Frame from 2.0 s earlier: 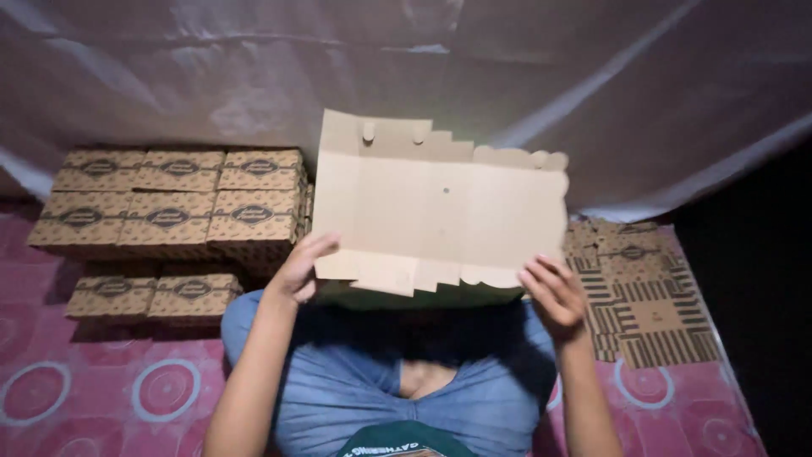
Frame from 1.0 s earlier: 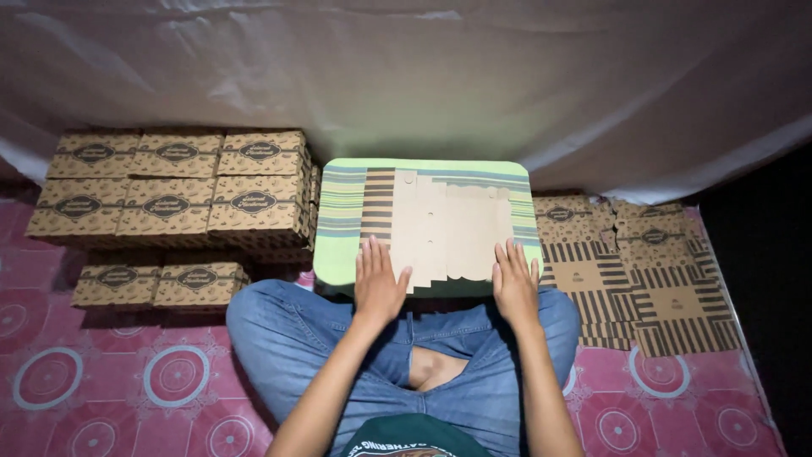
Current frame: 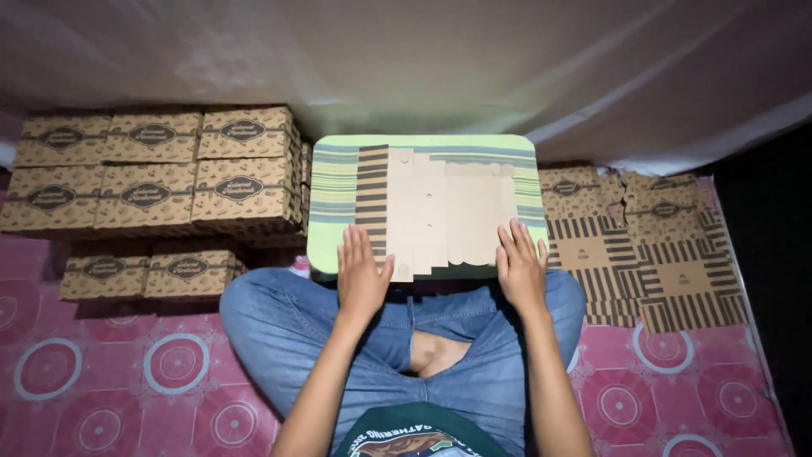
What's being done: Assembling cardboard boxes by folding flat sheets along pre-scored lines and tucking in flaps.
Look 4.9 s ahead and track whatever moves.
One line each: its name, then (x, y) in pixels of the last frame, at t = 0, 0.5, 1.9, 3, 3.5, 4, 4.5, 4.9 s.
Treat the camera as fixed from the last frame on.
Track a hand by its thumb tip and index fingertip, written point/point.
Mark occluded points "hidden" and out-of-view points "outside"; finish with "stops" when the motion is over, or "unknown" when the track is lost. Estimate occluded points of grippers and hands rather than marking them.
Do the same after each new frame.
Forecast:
flat die-cut cardboard box blank: (429, 212) (421, 215) (413, 207) stops
left hand: (393, 256)/(362, 230) (361, 273)/(354, 237) (494, 189)/(489, 163) (491, 253)/(490, 202) (491, 199)/(484, 184) (484, 193)/(484, 172) (465, 197)/(469, 175) (428, 211)/(414, 184)
right hand: (499, 249)/(499, 228) (494, 245)/(506, 226) (478, 256)/(486, 235) (496, 248)/(500, 229) (486, 252)/(484, 234) (485, 243)/(486, 224) (475, 188)/(484, 170) (495, 184)/(495, 168)

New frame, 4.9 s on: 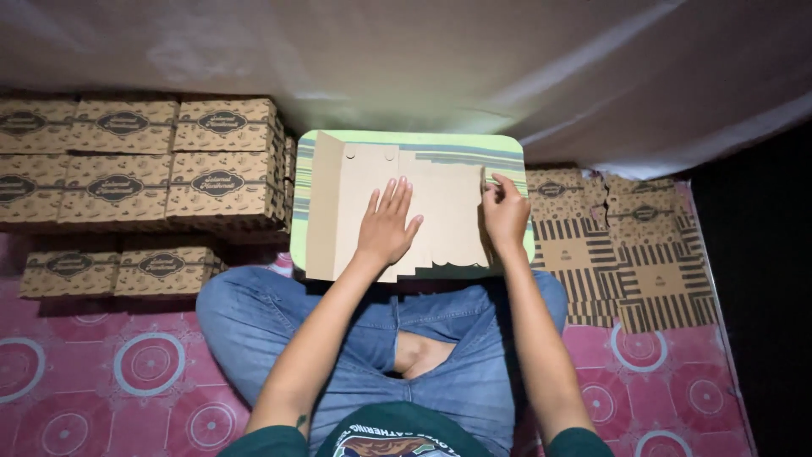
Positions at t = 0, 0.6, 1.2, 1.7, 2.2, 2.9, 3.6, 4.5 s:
flat die-cut cardboard box blank: (406, 209) (399, 210) (374, 212) (374, 212) (377, 210) (357, 209) (371, 208) (432, 212)
left hand: (423, 217)/(409, 188) (415, 218)/(407, 189) (395, 218)/(392, 191) (394, 217)/(393, 191) (388, 212)/(390, 186) (387, 217)/(379, 188) (395, 225)/(378, 190) (341, 282)/(348, 256)
right hand: (492, 192)/(493, 176) (476, 172)/(472, 167) (407, 281)/(422, 247) (399, 189)/(420, 166) (444, 198)/(464, 193) (379, 207)/(401, 181) (405, 269)/(416, 216) (410, 298)/(412, 258)

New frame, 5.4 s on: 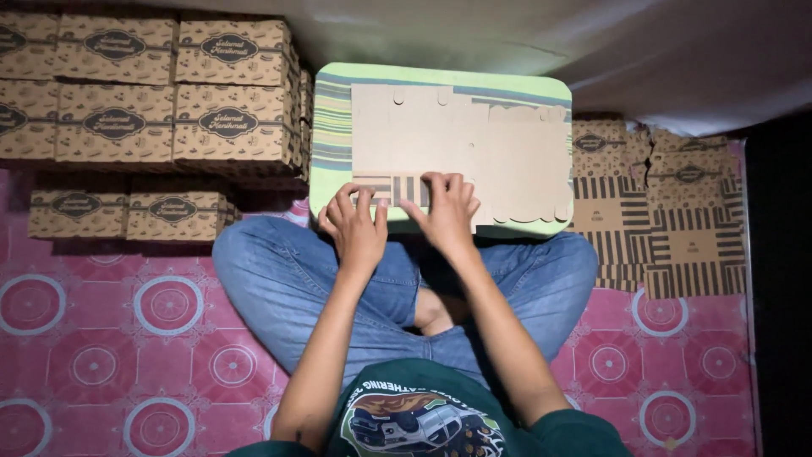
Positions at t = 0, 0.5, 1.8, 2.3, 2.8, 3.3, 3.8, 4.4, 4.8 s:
flat die-cut cardboard box blank: (462, 157) (471, 160) (471, 156) (473, 153) (445, 158) (444, 151) (441, 148) (444, 148) (447, 152)
left hand: (386, 204)/(374, 195) (370, 211)/(382, 198) (438, 219)/(436, 201) (390, 198)/(341, 181) (383, 212)/(361, 199) (458, 224)/(466, 207) (469, 199)/(467, 167) (471, 202)/(466, 163) (469, 214)/(448, 177)
right hand: (402, 206)/(424, 179) (471, 210)/(490, 185) (501, 213)/(514, 176) (515, 213)/(517, 209) (469, 221)/(483, 219) (482, 216)/(500, 201) (474, 203)/(498, 178) (521, 217)/(538, 193) (544, 191)/(555, 178)

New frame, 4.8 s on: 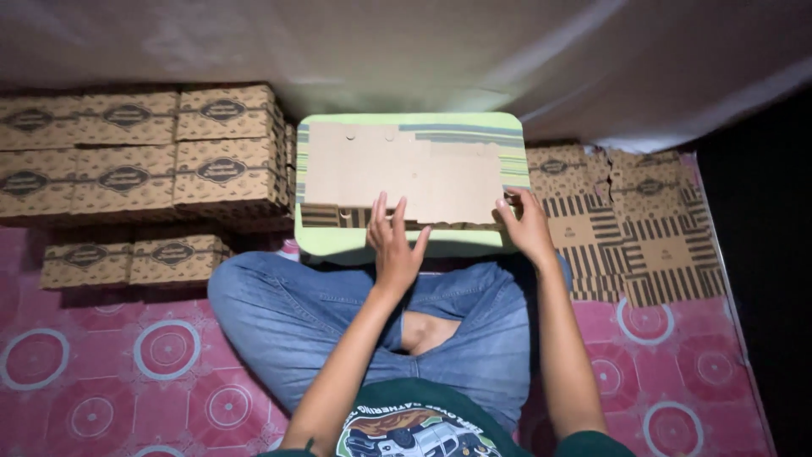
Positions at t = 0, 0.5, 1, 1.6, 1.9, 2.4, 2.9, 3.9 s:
flat die-cut cardboard box blank: (405, 178) (402, 180) (403, 198) (461, 139) (451, 176) (440, 191) (434, 194) (430, 185)
left hand: (430, 230)/(406, 198) (423, 257)/(403, 243) (444, 272)/(437, 259) (432, 274)/(425, 261) (349, 206)/(340, 196) (349, 266)/(366, 228) (353, 234)/(350, 232) (368, 230)/(361, 229)
right hand: (496, 203)/(506, 192) (393, 154)/(400, 119) (381, 150)/(390, 147) (541, 160)/(539, 163) (499, 219)/(499, 225) (472, 239)/(478, 245) (406, 242)/(405, 225) (378, 232)/(388, 204)

